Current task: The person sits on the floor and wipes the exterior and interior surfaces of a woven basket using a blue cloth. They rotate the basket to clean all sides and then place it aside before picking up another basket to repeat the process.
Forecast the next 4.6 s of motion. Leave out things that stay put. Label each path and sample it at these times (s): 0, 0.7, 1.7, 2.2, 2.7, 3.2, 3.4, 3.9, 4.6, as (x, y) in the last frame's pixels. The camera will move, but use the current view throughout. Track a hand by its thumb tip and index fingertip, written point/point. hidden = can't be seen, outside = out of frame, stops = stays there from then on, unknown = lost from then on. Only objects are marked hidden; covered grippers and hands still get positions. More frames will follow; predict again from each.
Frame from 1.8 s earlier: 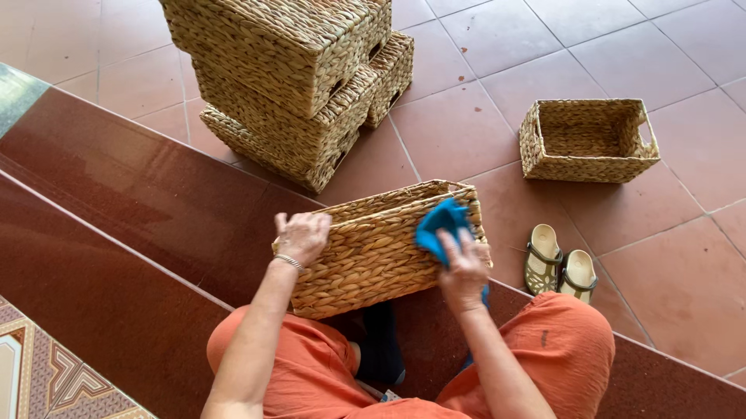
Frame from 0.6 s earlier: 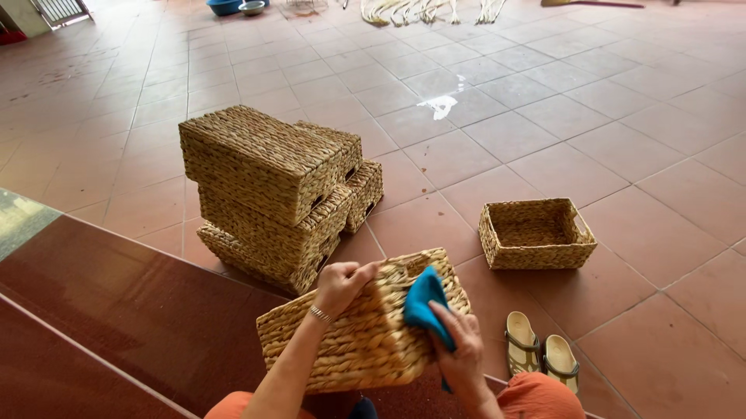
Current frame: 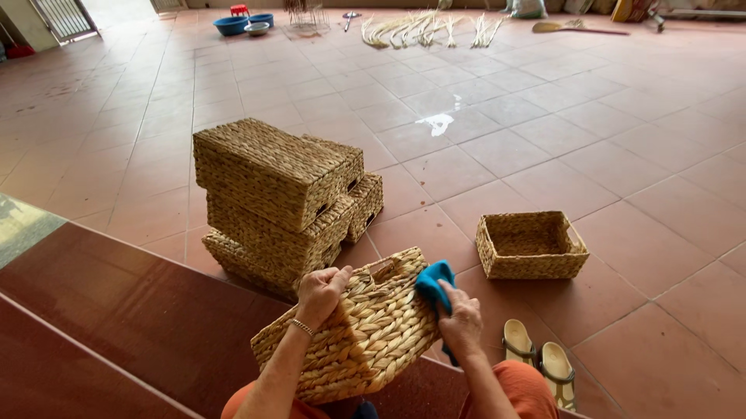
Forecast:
blue cloth: (435, 286) (409, 270) (291, 350) (381, 289) (418, 284) (350, 307) (419, 289) (362, 286) (434, 304)
left hand: (345, 266)/(335, 291) (304, 280)/(312, 288) (305, 279)/(302, 301) (304, 278)/(310, 289) (303, 273)/(306, 296) (309, 277)/(315, 288) (306, 275)/(309, 295) (322, 281)/(328, 290) (307, 280)/(311, 297)
right hand: (434, 302)/(436, 280) (414, 301)/(409, 270) (311, 374)/(289, 355) (397, 322)/(385, 290) (421, 311)/(415, 281) (376, 339)/(359, 307) (427, 317)/(420, 286) (382, 316)/(366, 284) (438, 335)/(432, 303)

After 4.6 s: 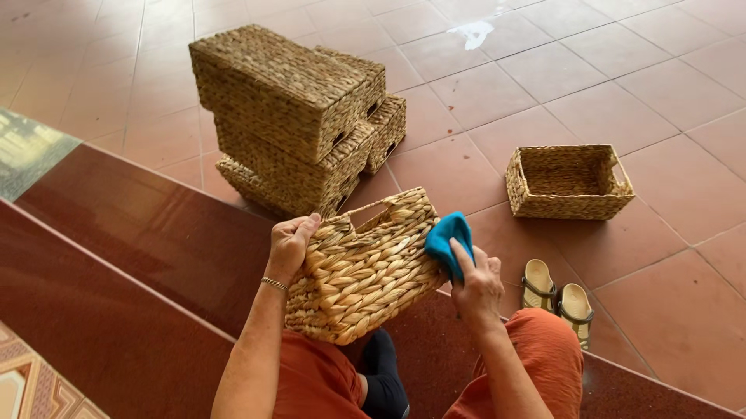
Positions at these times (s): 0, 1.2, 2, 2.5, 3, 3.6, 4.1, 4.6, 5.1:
woven rectangular basket: (361, 268) (365, 276) (364, 276) (367, 277) (369, 278) (366, 275) (361, 273) (392, 275) (400, 275)
blue cloth: (449, 242) (445, 253) (445, 253) (449, 253) (450, 254) (368, 266) (460, 246) (483, 270) (408, 270)
left hand: (315, 215)/(319, 233) (338, 265)/(336, 265) (334, 259)/(337, 232) (308, 235)/(313, 231) (308, 250)/(304, 252) (332, 231)/(318, 245) (322, 230)/(309, 242) (329, 240)/(327, 256) (328, 236)/(332, 243)
right hand: (451, 272)/(447, 241) (432, 281)/(453, 246) (432, 282)/(454, 248) (435, 282)/(457, 248) (437, 281)/(459, 248) (386, 301)/(372, 273) (455, 263)/(458, 241) (481, 292)/(482, 261) (431, 300)/(418, 272)

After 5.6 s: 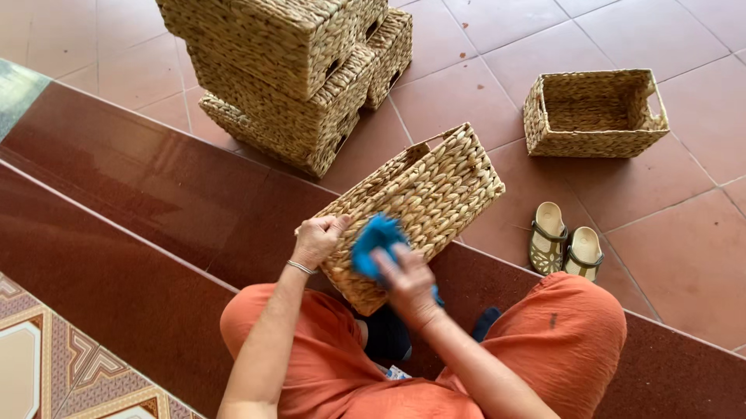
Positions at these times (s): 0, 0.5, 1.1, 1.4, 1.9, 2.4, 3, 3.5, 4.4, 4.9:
woven rectangular basket: (406, 216) (392, 215) (385, 220) (388, 215) (386, 229) (393, 223) (393, 223) (442, 227) (426, 223) (421, 213)
blue cloth: (378, 246) (465, 173) (457, 172) (372, 243) (497, 190) (362, 271) (375, 267) (547, 250) (486, 250) (527, 229)
left hand: (347, 219)/(337, 239) (328, 227)/(331, 244) (327, 232)/(329, 232) (321, 228)/(320, 226) (337, 235)/(335, 252) (335, 229)/(332, 244) (333, 218)/(323, 233) (378, 196)/(366, 211) (324, 212)/(318, 207) (322, 212)/(339, 217)
right hand: (398, 272)/(384, 251) (458, 195)/(460, 176) (461, 199)/(451, 179) (396, 263)/(377, 249) (485, 201)/(496, 177) (388, 282)/(367, 273) (402, 282)/(381, 267) (551, 238)/(564, 234) (481, 247)/(500, 236) (528, 220)/(549, 220)

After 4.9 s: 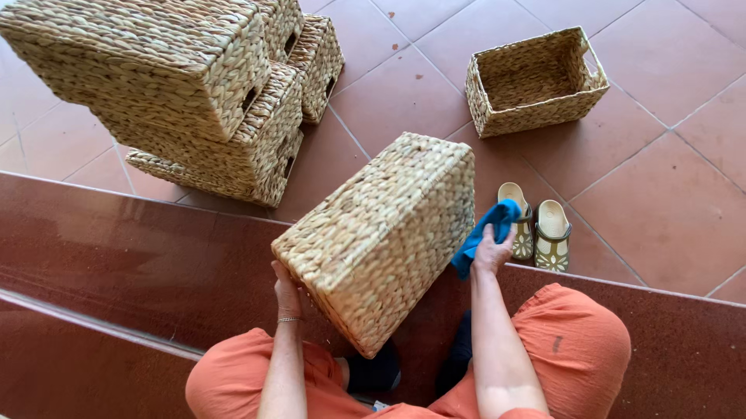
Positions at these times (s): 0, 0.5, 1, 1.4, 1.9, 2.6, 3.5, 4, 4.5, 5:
woven rectangular basket: (379, 239) (358, 232) (368, 253) (383, 279) (375, 285) (377, 281) (375, 284) (378, 276) (376, 278) (379, 284)
blue cloth: (490, 230) (460, 202) (502, 232) (491, 274) (377, 258) (337, 218) (423, 262) (309, 331) (475, 255) (316, 233)
left hand: (273, 263)/(297, 259) (256, 258)/(282, 262) (262, 257)/(278, 270) (283, 255)/(284, 258) (273, 267)/(276, 259) (271, 271)/(275, 264) (277, 271)/(271, 266) (277, 269)/(271, 267) (282, 268)/(275, 264) (281, 275)/(274, 267)
right hand: (488, 221)/(509, 216) (460, 192)/(464, 179) (502, 222)/(497, 213) (483, 266)/(494, 253) (405, 289)/(386, 269) (365, 246)/(348, 228) (437, 293)/(429, 268) (351, 345)/(328, 325) (467, 274)/(474, 249) (348, 258)/(331, 240)

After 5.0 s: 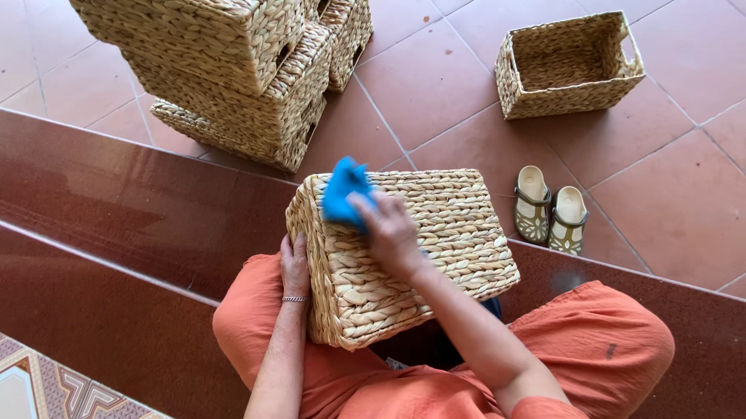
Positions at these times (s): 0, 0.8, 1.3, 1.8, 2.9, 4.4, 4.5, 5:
woven rectangular basket: (396, 256) (395, 251) (399, 254) (404, 250) (434, 219) stops
blue cloth: (347, 193) (355, 277) (480, 254) (472, 229) (457, 167) (476, 161) stops
left hand: (301, 237)/(294, 230) (300, 231)/(290, 229) (307, 231)/(299, 225) (339, 274)/(364, 266) (389, 213)/(397, 216) (405, 227)/(367, 160) (406, 226)/(368, 161) (381, 252)/(390, 243)
right hand: (376, 222)/(362, 200) (393, 303)/(374, 280) (478, 280)/(487, 257) (475, 245)/(483, 216) (471, 201)/(455, 176) (486, 202)/(482, 170) stops

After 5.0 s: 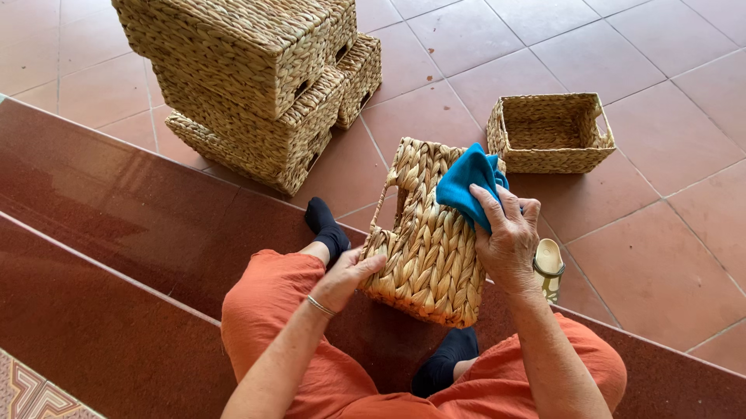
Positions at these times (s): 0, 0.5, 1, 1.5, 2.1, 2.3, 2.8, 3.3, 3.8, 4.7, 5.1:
woven rectangular basket: (429, 233) (434, 223) (433, 232) (431, 232) (433, 232) (434, 235) (422, 222) (354, 211) (342, 221) (356, 227) (422, 242)
blue cloth: (470, 183) (449, 264) (475, 168) (473, 169) (475, 169) (471, 183) (455, 203) (405, 251) (310, 230) (455, 280) (543, 264)
left hand: (382, 254)/(388, 249) (381, 250)/(393, 254) (392, 250)/(377, 223) (400, 237)/(395, 239) (400, 248)/(374, 210) (381, 256)/(384, 250) (362, 240)/(375, 241) (252, 233)/(270, 227) (237, 243)/(251, 240) (247, 242)/(258, 230) (302, 247)/(320, 239)
right hand: (476, 218)/(475, 190) (467, 292)/(456, 268) (481, 202)/(478, 173) (479, 203)/(478, 173) (479, 203)/(478, 174) (478, 221)/(472, 193) (467, 239)/(463, 212) (408, 277)/(412, 257) (332, 267)/(330, 238) (462, 270)/(461, 264) (543, 257)/(550, 250)

